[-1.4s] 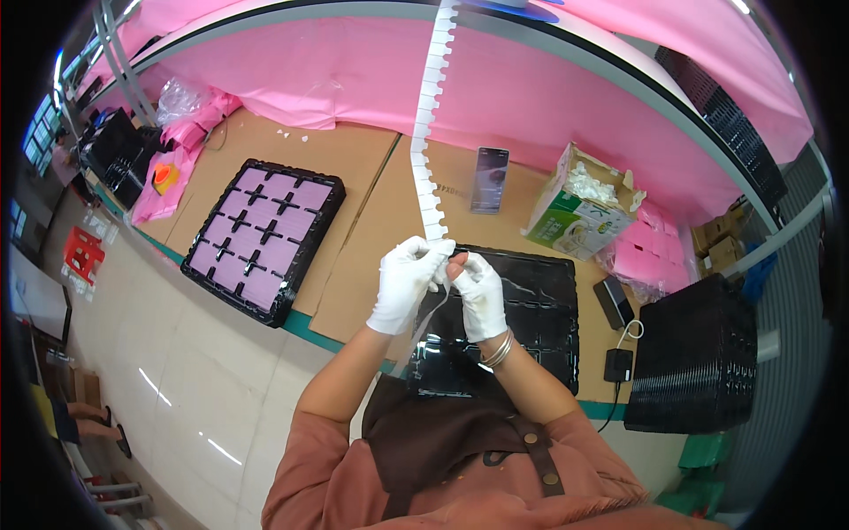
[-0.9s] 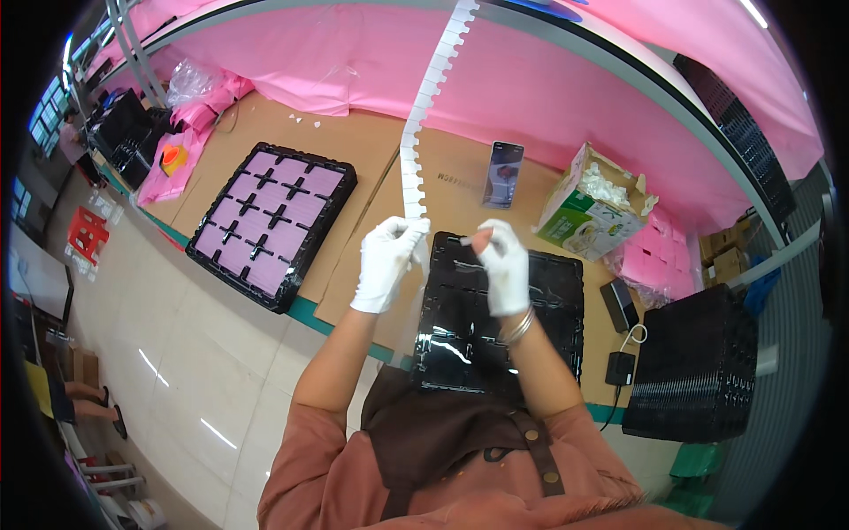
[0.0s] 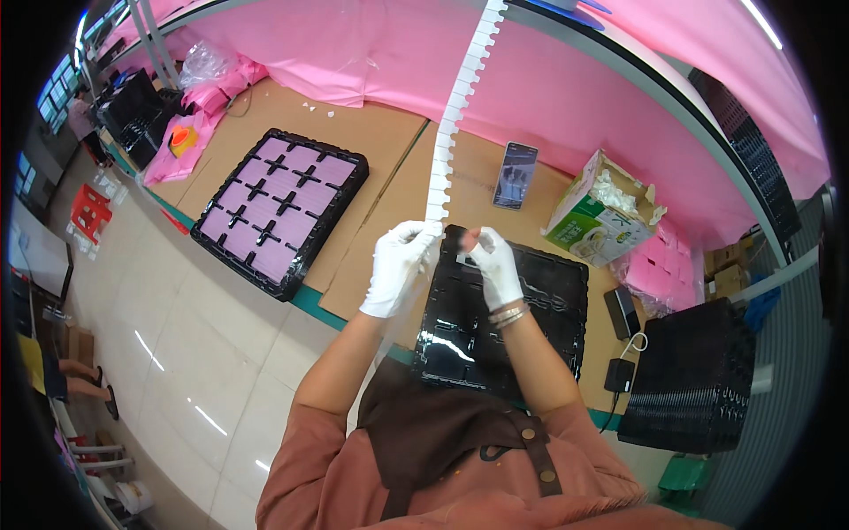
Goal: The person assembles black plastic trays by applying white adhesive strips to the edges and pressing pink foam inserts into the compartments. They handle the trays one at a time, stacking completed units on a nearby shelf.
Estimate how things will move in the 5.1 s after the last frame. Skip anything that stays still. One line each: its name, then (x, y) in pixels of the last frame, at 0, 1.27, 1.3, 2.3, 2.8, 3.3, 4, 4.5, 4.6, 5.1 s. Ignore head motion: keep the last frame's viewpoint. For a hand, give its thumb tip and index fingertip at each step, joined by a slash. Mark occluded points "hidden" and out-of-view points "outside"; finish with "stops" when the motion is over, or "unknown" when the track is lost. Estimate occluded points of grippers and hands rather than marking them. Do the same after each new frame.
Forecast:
white adhesive tab strip: (444, 146) (455, 155) (457, 154) (474, 150) (483, 150) (510, 152) (510, 146) (507, 162) (503, 156) (494, 166)
small white adhesive tab: hidden hidden hidden (571, 264) (564, 283) hidden hidden (577, 286) stops
small white adhesive tab: hidden hidden hidden hidden hidden hidden (544, 247) (572, 357) (565, 374) (556, 374)
left hand: (434, 228)/(437, 230) (448, 220)/(449, 229) (448, 221)/(450, 229) (484, 211)/(483, 215) (489, 218)/(490, 220) (523, 221)/(521, 223) (513, 200)/(515, 208) (516, 220)/(512, 223) (511, 218)/(510, 222) (500, 220)/(500, 227)
right hand: (459, 242)/(465, 240) (440, 348)/(452, 339) (441, 351)/(453, 340) (581, 264)/(580, 263) (569, 282)/(572, 278) (543, 243)/(543, 235) (550, 251)/(553, 249) (580, 356)/(582, 354) (573, 374)/(573, 371) (556, 371)/(564, 367)

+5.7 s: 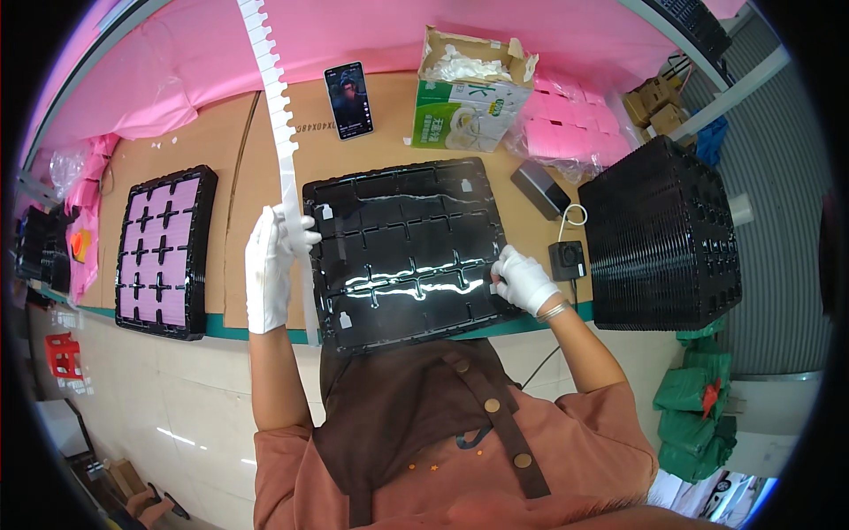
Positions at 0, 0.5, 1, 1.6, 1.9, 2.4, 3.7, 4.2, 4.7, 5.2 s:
white adhesive tab strip: (281, 126) (259, 123) stops
left hand: (268, 212)/(294, 208) (298, 293)/(286, 275) (305, 296)/(295, 280) (307, 293)/(299, 282) stops
right hand: (499, 287)/(502, 281) (506, 295)/(513, 289) (492, 102)/(489, 99) (470, 189)/(474, 182) (480, 193)/(485, 186) (426, 110)/(425, 109) (400, 139)/(401, 137) (492, 46)/(494, 45) (411, 145)/(419, 150) (470, 54)/(474, 50)

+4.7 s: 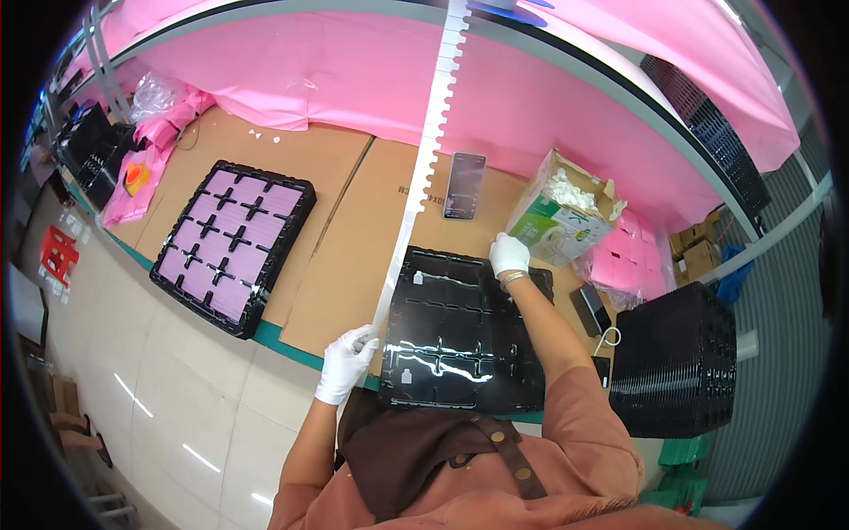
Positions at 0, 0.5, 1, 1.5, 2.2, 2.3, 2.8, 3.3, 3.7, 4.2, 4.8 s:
small white adhesive tab: (406, 376) (406, 376) (406, 376) (406, 376) (406, 376) (406, 376) (405, 376) (474, 284) hidden hidden hidden
left hand: (376, 342)/(369, 330) (375, 342)/(369, 331) (377, 343)/(373, 329) (379, 342)/(374, 330) (376, 341)/(371, 329) (377, 341)/(373, 329) (376, 339)/(372, 327) (374, 340)/(368, 327) (343, 334)/(340, 321) (417, 320)/(423, 313) (401, 351)/(407, 341)
right hand: (494, 240)/(499, 246) (578, 184)/(581, 181) (429, 269)/(425, 268) (422, 279)/(425, 274) (511, 265)/(507, 261) (440, 346)/(435, 344) (412, 369)/(417, 367) (476, 283)/(489, 278) (612, 229)/(615, 228) (685, 360)/(684, 350) (592, 274)/(596, 267)

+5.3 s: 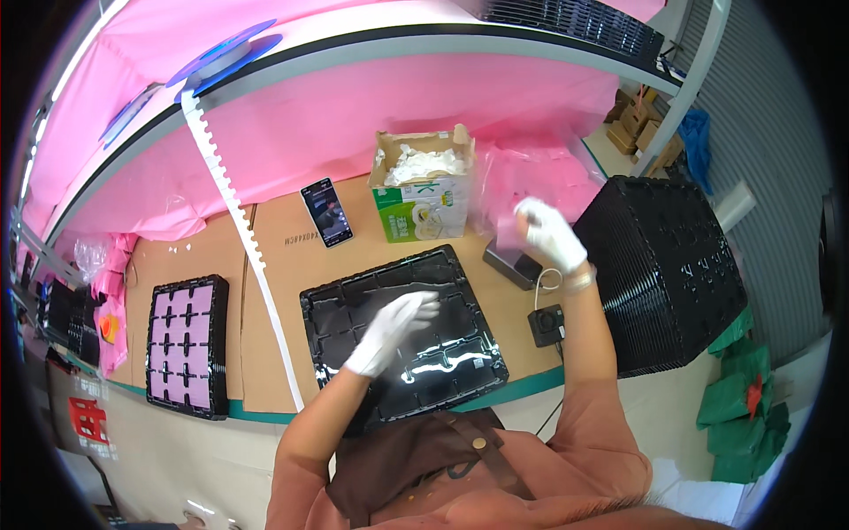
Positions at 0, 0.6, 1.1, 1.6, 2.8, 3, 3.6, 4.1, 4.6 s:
pink foam insert sheet: (520, 205) (373, 335) (338, 332) (321, 338) (399, 341) stops
left hand: (417, 298)/(433, 296) (335, 337)/(340, 331) (286, 327)/(291, 318) (269, 335)/(272, 319) (351, 387)/(320, 366) (352, 393)/(313, 365) (339, 339)/(334, 327) (328, 319)/(328, 315) (349, 407)/(341, 411)
right hand: (517, 225)/(518, 223) (456, 267)/(436, 268) (410, 272)/(413, 262) (372, 304)/(374, 297) (460, 299)/(469, 274) (468, 301)/(473, 273) (461, 282)/(458, 269) (448, 285)/(447, 278) (500, 331)/(503, 339)

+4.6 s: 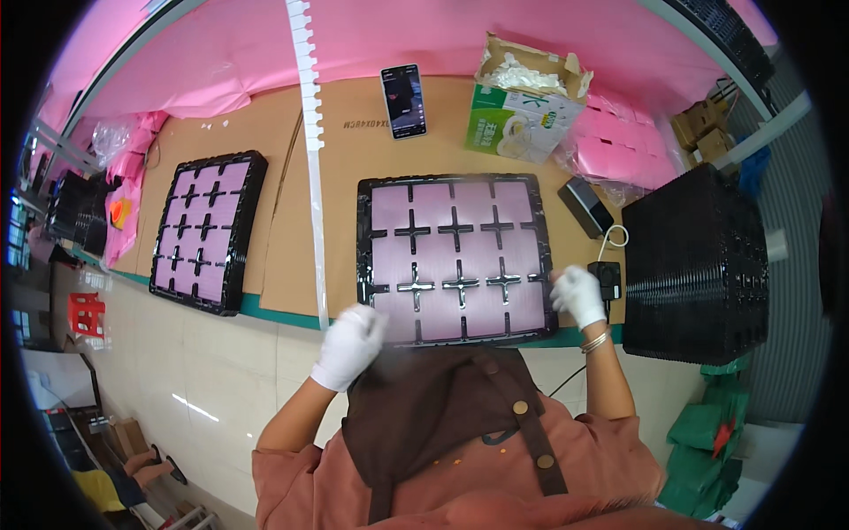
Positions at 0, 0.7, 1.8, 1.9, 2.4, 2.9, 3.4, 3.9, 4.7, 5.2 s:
black plastic tray: (456, 257) (428, 241) (202, 224) stops
pink foam insert sheet: (456, 258) (420, 263) (199, 225) stops
small stack of black trays: hidden hidden hidden hidden hidden hidden (756, 289) (705, 239) (712, 248) (710, 248)
left hand: (386, 320)/(375, 323) (338, 361)/(317, 351) (209, 289)/(199, 302) (207, 289)/(199, 305) (222, 286)/(202, 303) (226, 319)/(234, 311) (293, 268)/(277, 248) (680, 268)/(668, 220) (742, 245)/(694, 215) (710, 247)/(675, 205)
right hand: (557, 273)/(556, 282) (593, 258)/(576, 260) (546, 288)/(546, 288) (544, 287)/(544, 288) (544, 284)/(545, 281) (544, 286)/(545, 281) (780, 422)/(785, 403) (767, 340)/(755, 326) (790, 316)/(781, 309) unknown

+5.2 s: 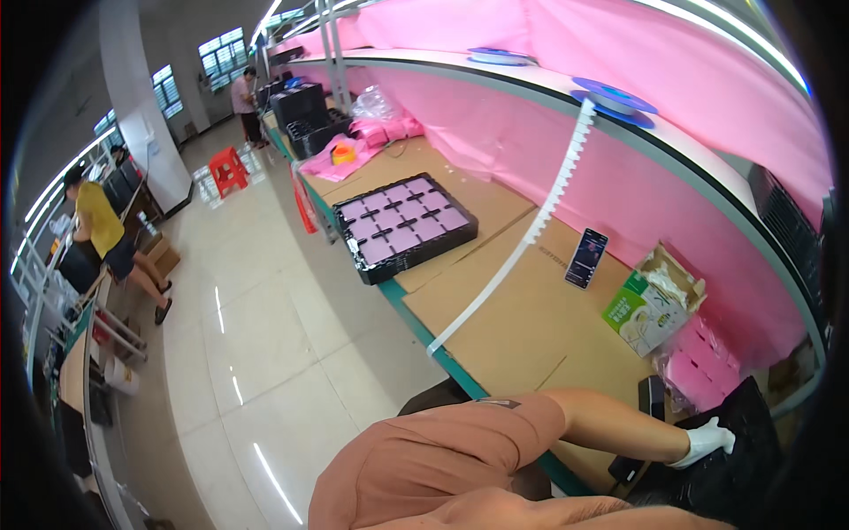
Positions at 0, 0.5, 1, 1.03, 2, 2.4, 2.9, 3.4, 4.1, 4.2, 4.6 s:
small stack of black trays: (723, 470) (676, 422) (554, 368) (552, 368) (548, 364) (558, 367) stops
left hand: (722, 446)/(713, 417) (626, 380)/(631, 341) (494, 320)/(503, 303) (491, 318)/(500, 302) (469, 292)/(473, 296) (447, 281)/(447, 278) (468, 292)/(466, 298) (464, 313)/(467, 317) (505, 392)/(524, 377) (515, 417)/(539, 407) (515, 422)/(541, 413)

